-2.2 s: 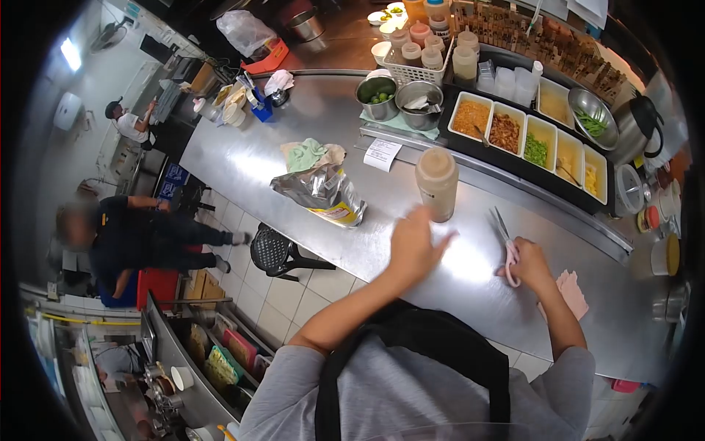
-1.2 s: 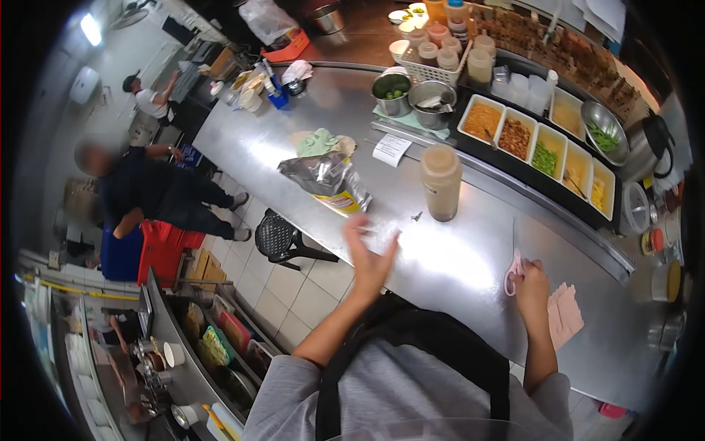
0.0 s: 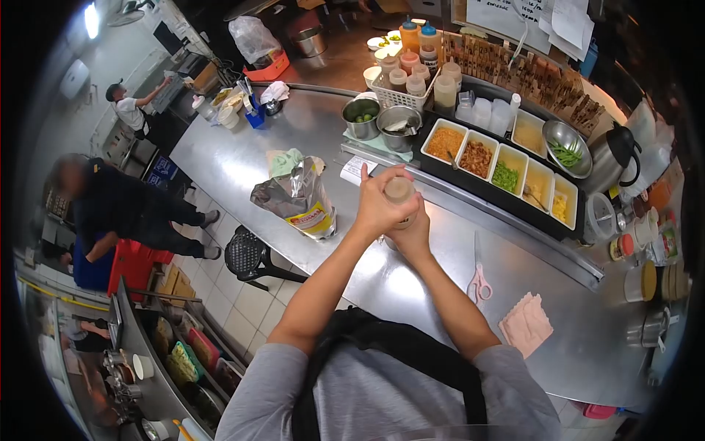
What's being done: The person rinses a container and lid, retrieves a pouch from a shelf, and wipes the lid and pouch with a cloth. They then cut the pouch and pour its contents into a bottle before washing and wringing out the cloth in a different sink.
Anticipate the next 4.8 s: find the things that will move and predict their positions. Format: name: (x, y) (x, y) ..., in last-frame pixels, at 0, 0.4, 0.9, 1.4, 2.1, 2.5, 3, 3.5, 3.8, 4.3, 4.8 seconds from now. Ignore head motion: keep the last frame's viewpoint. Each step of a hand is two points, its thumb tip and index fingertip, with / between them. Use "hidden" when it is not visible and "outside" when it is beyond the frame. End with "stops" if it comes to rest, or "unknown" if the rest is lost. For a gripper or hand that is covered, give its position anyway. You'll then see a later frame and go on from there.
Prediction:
translucent squeeze bottle: (403, 212) (398, 199) (397, 195) (397, 190) (400, 200) stops
squeeze bottle cap: (399, 189) (395, 179) (391, 178) (392, 172) (354, 239) stops
silver sauce pouch with yellow label: (297, 203) (297, 203) (297, 203) (297, 203) (297, 203) (305, 201) (273, 170) (419, 24) (471, 152) (464, 129) (456, 114)
left hand: (420, 198)/(411, 183) (409, 211)/(374, 183) (410, 197)/(383, 153) (407, 195)/(382, 150) (359, 240)/(337, 219) (290, 186)/(281, 178) (241, 137)/(239, 136) outside (440, 117)/(427, 120) (395, 124)/(401, 126) (382, 128)/(390, 126)
right hand: (378, 222)/(401, 192) (381, 205)/(405, 180) (384, 213)/(406, 179) (386, 209)/(406, 176) (406, 254)/(420, 235) (346, 283)/(344, 275) (260, 244)/(245, 248) (533, 109)/(457, 60) (515, 178)/(497, 155) (503, 126)/(497, 111) (487, 104)/(484, 90)

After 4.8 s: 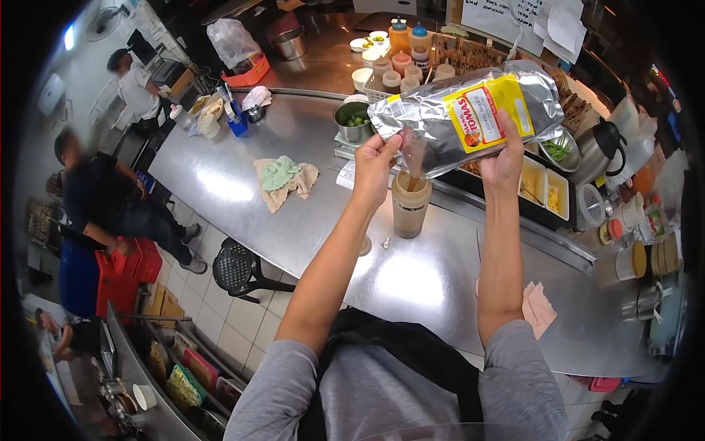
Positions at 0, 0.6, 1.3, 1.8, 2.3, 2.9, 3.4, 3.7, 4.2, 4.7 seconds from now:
silver sauce pouch with yellow label: (465, 119) (470, 95) (471, 94) (476, 74) (456, 94) (464, 83) (467, 94) (469, 111) (473, 158) (498, 185)
left hand: (398, 134)/(404, 132) (398, 107)/(413, 104) (397, 104)/(404, 93) (404, 71)/(413, 67) (386, 113)/(394, 99) (398, 93)/(403, 85) (411, 100)/(409, 90) (423, 112)/(420, 106) (427, 133)/(430, 132) (476, 149)/(478, 128)
right hand: (505, 113)/(499, 99) (508, 87)/(505, 69) (490, 89)/(498, 71) (518, 57)/(517, 39) (469, 91)/(480, 70) (484, 71)/(492, 55) (494, 80)/(497, 62) (489, 102)/(496, 88) (489, 158)/(489, 150) (521, 205)/(514, 199)

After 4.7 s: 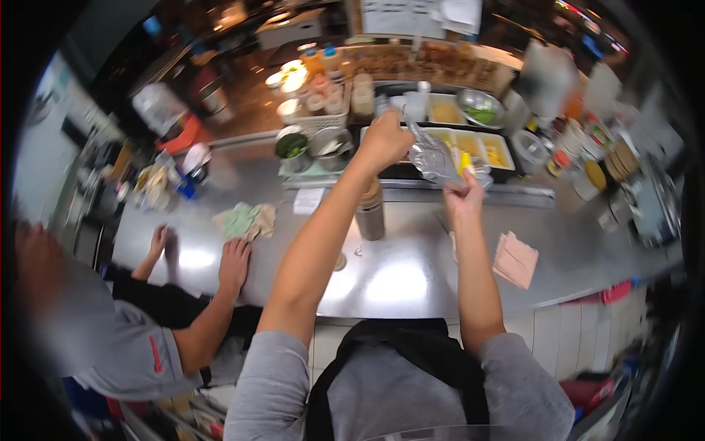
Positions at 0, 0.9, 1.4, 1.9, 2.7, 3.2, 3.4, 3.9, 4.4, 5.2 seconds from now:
translucent squeeze bottle: (370, 211) (370, 211) (370, 211) (370, 211) (374, 195) (365, 193) (366, 187) (369, 191) (370, 197) (372, 202)
squeeze bottle cap: (340, 261) (340, 261) (340, 261) (340, 261) (362, 179) (360, 177) (363, 175) (367, 178) (368, 180) (371, 184)
silver sauce pouch with yellow label: (436, 158) (610, 214) (601, 174) (583, 164) stops
left hand: (408, 136)/(404, 119) (619, 206)/(618, 202) (475, 280)/(469, 274) (352, 272)/(316, 265) (380, 187)/(353, 171) (381, 188)/(350, 167) (386, 180)/(368, 165) (390, 187)/(373, 167) (386, 179)/(373, 167) (359, 252)/(337, 219)
right hand: (465, 170)/(457, 169) (569, 234)/(572, 232) (569, 181)/(567, 185) (570, 195)/(583, 191) (349, 203)/(369, 173) (350, 194)/(370, 170) (354, 208)/(359, 169) (362, 207)/(362, 174) (352, 199)/(369, 159) (364, 207)/(370, 175)

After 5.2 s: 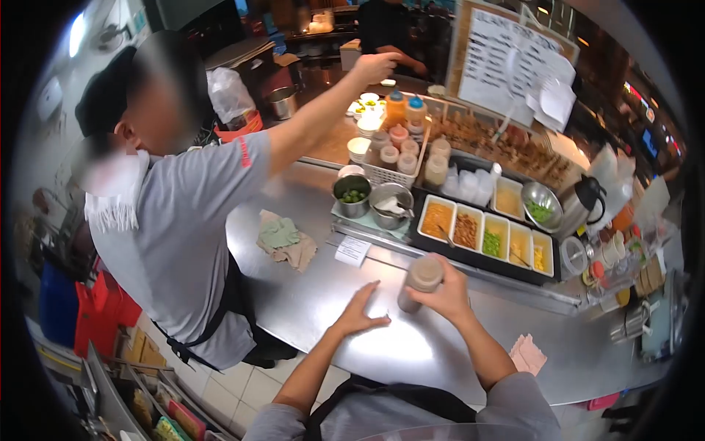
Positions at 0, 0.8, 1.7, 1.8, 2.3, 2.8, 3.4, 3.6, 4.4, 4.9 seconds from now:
pink-handled scissors: (477, 330) (477, 330) (477, 330) (477, 328) (446, 350) (376, 401) hidden hidden hidden hidden
translucent squeeze bottle: (420, 284) (391, 90) (386, 119) (386, 119) hidden hidden hidden hidden hidden hidden
squeeze bottle cap: (426, 270) (407, 71) (387, 107) (387, 107) hidden hidden hidden hidden hidden hidden
small foil corner scrap: (387, 315) (378, 309) (380, 307) (380, 306) (338, 372) outside outside outside (358, 368) (354, 347)
left hand: (389, 322)/(378, 283) (378, 312)/(380, 295) (380, 310)/(378, 294) (380, 311)/(378, 295) (343, 379)/(334, 370) outside outside outside (363, 376)/(356, 367) (359, 328)/(347, 321)
right hand: (412, 291)/(428, 261) (392, 74)/(413, 65) (487, 303)/(497, 302) (475, 335)/(488, 328) (443, 357)/(443, 351) (377, 409)/(373, 405) (401, 361)/(403, 358) (387, 367)/(390, 364) (382, 412)/(377, 414) (402, 365)/(402, 364)

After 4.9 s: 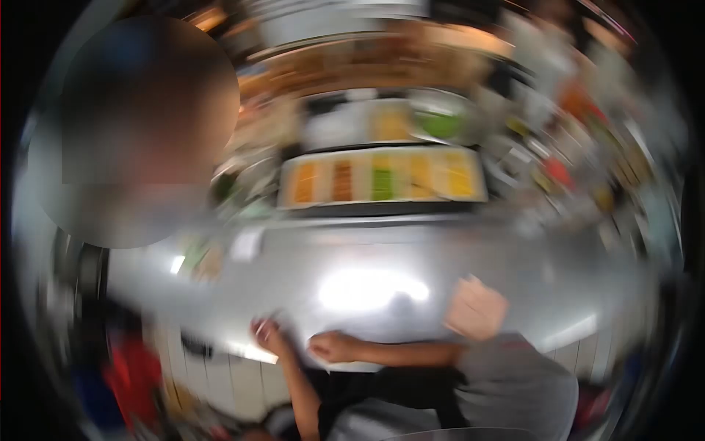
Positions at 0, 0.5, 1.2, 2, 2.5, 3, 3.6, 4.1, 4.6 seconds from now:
small foil corner scrap: (263, 345) (260, 324) (260, 325) hidden hidden (349, 409) (313, 434) outside hidden
pink cloth: (476, 308) (476, 308) (494, 300) hidden hidden hidden hidden hidden hidden
green and beige rags: (203, 258) (203, 258) (203, 258) (203, 258) (203, 258) (203, 258) (193, 256) (182, 262) (176, 258)
right hand: (314, 352)/(316, 350) (310, 359)/(319, 355) (521, 295)/(523, 291) unknown

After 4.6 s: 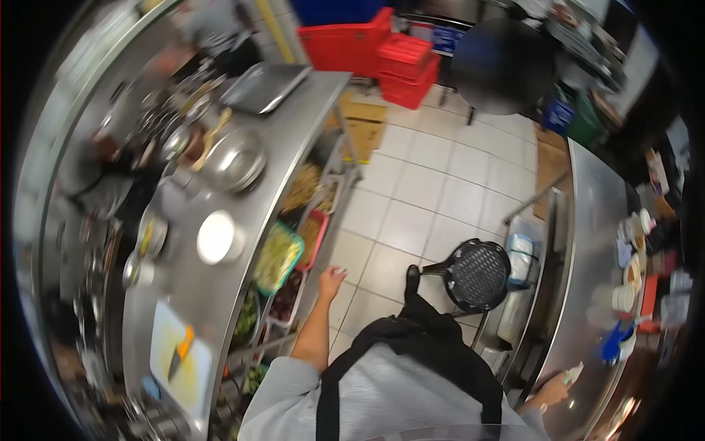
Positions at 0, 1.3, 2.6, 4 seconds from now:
small foil corner scrap: hidden (461, 84) (606, 49) hidden
green and beige rags: (572, 375) (540, 145) (596, 125) (480, 20)
left hand: (347, 274)/(338, 269) (464, 86)/(458, 83) (605, 49)/(606, 48) (480, 7)/(477, 10)
right hand: (565, 375)/(569, 383) (553, 119)/(550, 121) (602, 115)/(601, 118) outside

